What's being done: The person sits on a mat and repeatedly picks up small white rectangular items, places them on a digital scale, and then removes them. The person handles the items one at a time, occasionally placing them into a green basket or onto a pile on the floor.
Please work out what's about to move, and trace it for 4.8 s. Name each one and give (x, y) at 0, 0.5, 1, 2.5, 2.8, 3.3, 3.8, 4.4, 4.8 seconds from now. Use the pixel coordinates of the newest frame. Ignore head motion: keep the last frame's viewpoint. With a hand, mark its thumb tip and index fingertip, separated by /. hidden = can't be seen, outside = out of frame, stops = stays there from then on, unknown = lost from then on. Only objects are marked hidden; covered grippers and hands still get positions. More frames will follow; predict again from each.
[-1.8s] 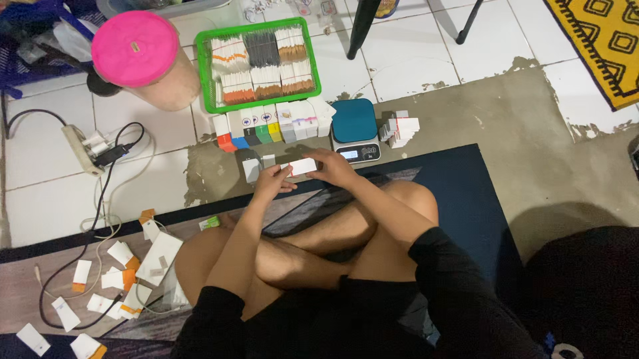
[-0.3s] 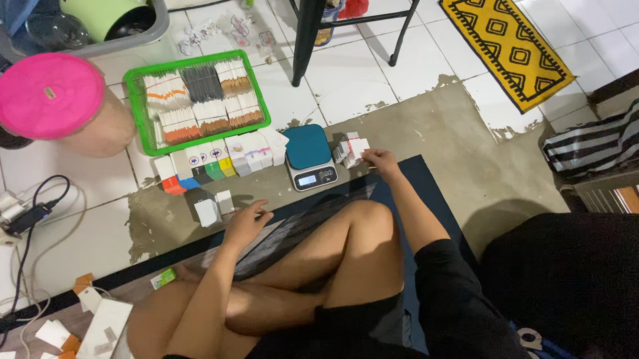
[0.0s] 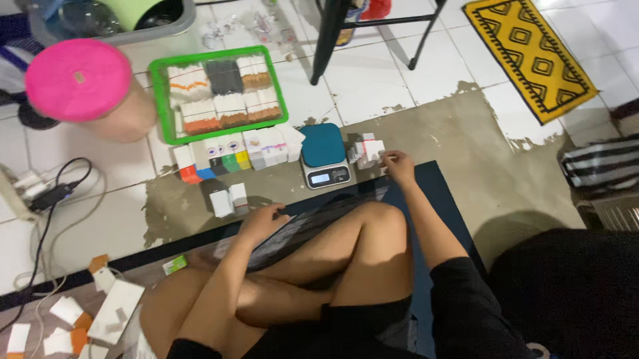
white card stack with red stripe and grey end: (239, 196) (239, 196) (239, 196) (256, 180) (277, 186) (274, 216) (274, 217) (268, 205) (94, 226)
left hand: (288, 211)/(283, 203) (292, 224)/(286, 218) (293, 222)/(287, 215) (274, 205)/(268, 210) (273, 198)/(269, 196) (262, 226)/(259, 219) (263, 227)/(264, 218) (248, 212)/(247, 208) (103, 258)/(101, 250)
right hand: (380, 157)/(382, 156) (303, 136)/(301, 128) (297, 146)/(293, 135) (250, 189)/(257, 172) (275, 194)/(279, 188) (284, 216)/(290, 211) (281, 219)/(287, 213) (275, 204)/(272, 197) (273, 209)/(270, 203)

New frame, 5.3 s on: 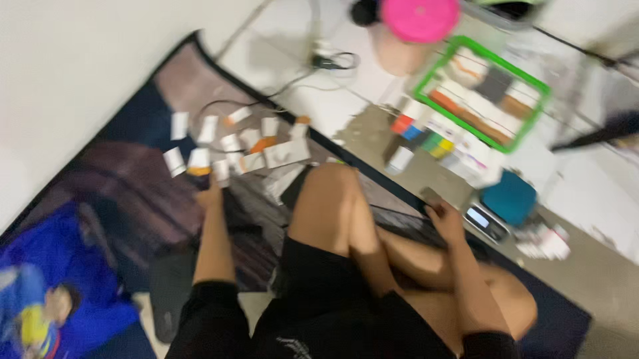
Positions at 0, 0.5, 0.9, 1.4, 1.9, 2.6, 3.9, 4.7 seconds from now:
white card stack with dark grey end: hidden hidden hidden hidden (436, 201) (508, 203) (510, 201) (521, 206)
left hand: (219, 178)/(199, 188) (380, 139)/(384, 125) (406, 153)/(398, 154) (403, 153)/(402, 155) (452, 200)/(448, 195) (415, 157)/(401, 153) (417, 158)/(407, 159) (420, 165)/(407, 160)
right hand: (428, 206)/(433, 205) (464, 202)/(466, 196) (459, 198)/(458, 190) (457, 200)/(456, 193) (448, 200)/(457, 192) (537, 208)/(546, 207) (519, 202)/(519, 198) (491, 204)/(491, 200)

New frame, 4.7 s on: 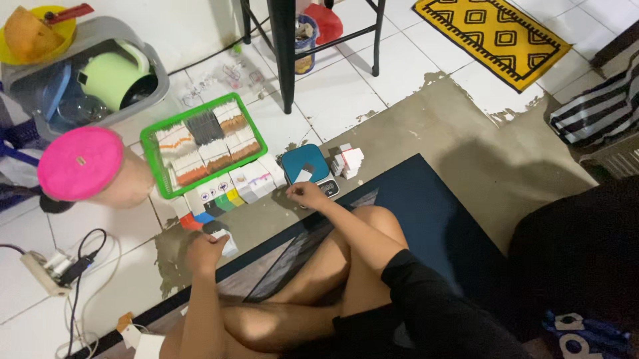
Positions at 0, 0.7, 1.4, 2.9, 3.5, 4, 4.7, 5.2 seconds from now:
white card with dark grey end: hidden hidden hidden (260, 238) (298, 176) hidden hidden hidden
left hand: (227, 236)/(217, 244) (226, 237)/(205, 237) (218, 240)/(202, 241) (263, 237)/(262, 235) (207, 226)/(205, 225) (209, 237)/(198, 241) (213, 240)/(206, 246) (213, 239)/(205, 243)
right hand: (289, 196)/(287, 194) (288, 199)/(288, 197) (288, 200)/(286, 197) (266, 228)/(264, 222) (299, 172)/(299, 165) (301, 163)/(300, 154) (308, 171)/(305, 167) (310, 180)/(309, 176)

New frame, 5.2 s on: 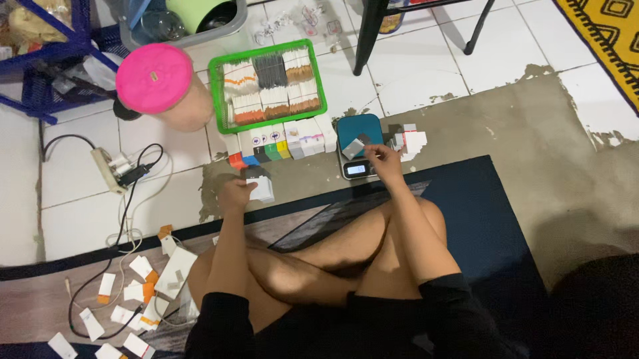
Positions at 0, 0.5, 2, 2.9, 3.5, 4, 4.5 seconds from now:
left hand: (256, 182)/(247, 184) (273, 182)/(270, 185) (272, 172)/(273, 168) (266, 173)/(266, 170) (260, 169)/(257, 179) (257, 169)/(255, 177) (277, 181)/(275, 185)
right hand: (366, 152)/(365, 147) (350, 161)/(348, 156) (363, 144)/(369, 132) (360, 143)/(354, 137) (363, 143)/(359, 135) (363, 158)/(353, 141) (356, 161)/(356, 155)

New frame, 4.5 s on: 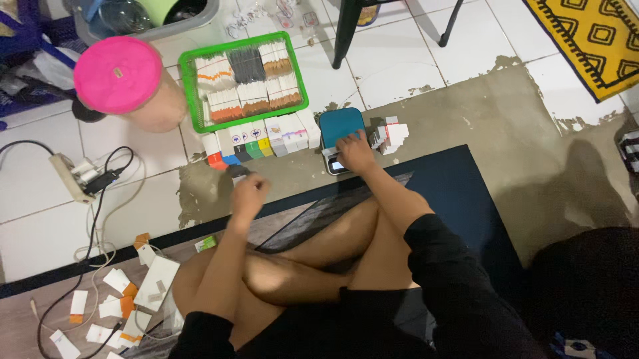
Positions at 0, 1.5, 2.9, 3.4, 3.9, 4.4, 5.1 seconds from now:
white card stack with dark grey end: (333, 151) (297, 201) (292, 185) (290, 181) (292, 179) (294, 171) (434, 127)
left hand: (263, 178)/(261, 182) (288, 205)/(287, 200) (289, 186)/(288, 183) (285, 183)/(284, 181) (286, 183)/(283, 180) (288, 172)/(285, 170) (280, 167)/(259, 179)
right hand: (342, 154)/(341, 148) (308, 198)/(302, 193) (298, 181)/(297, 177) (299, 182)/(299, 176) (303, 176)/(303, 171) (309, 164)/(307, 159) (441, 137)/(440, 137)

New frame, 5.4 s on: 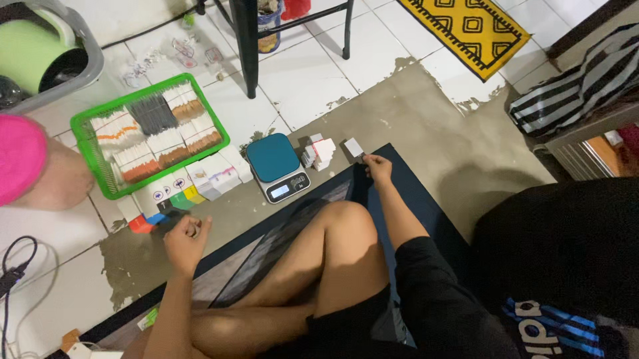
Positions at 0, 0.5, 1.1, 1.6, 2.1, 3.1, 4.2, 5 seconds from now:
left hand: (206, 219)/(200, 229) (211, 221)/(206, 226) (111, 225)/(127, 233) (79, 240)/(102, 243) (71, 243)/(96, 245) (85, 236)/(109, 239) (89, 233)/(115, 236) (184, 240)/(181, 229)
right hand: (363, 158)/(366, 157) (361, 147)/(363, 149) (267, 172)/(266, 167) (169, 246)/(161, 233) (166, 247)/(160, 238) (171, 241)/(167, 237) (171, 242)/(165, 235) (193, 226)/(198, 221)

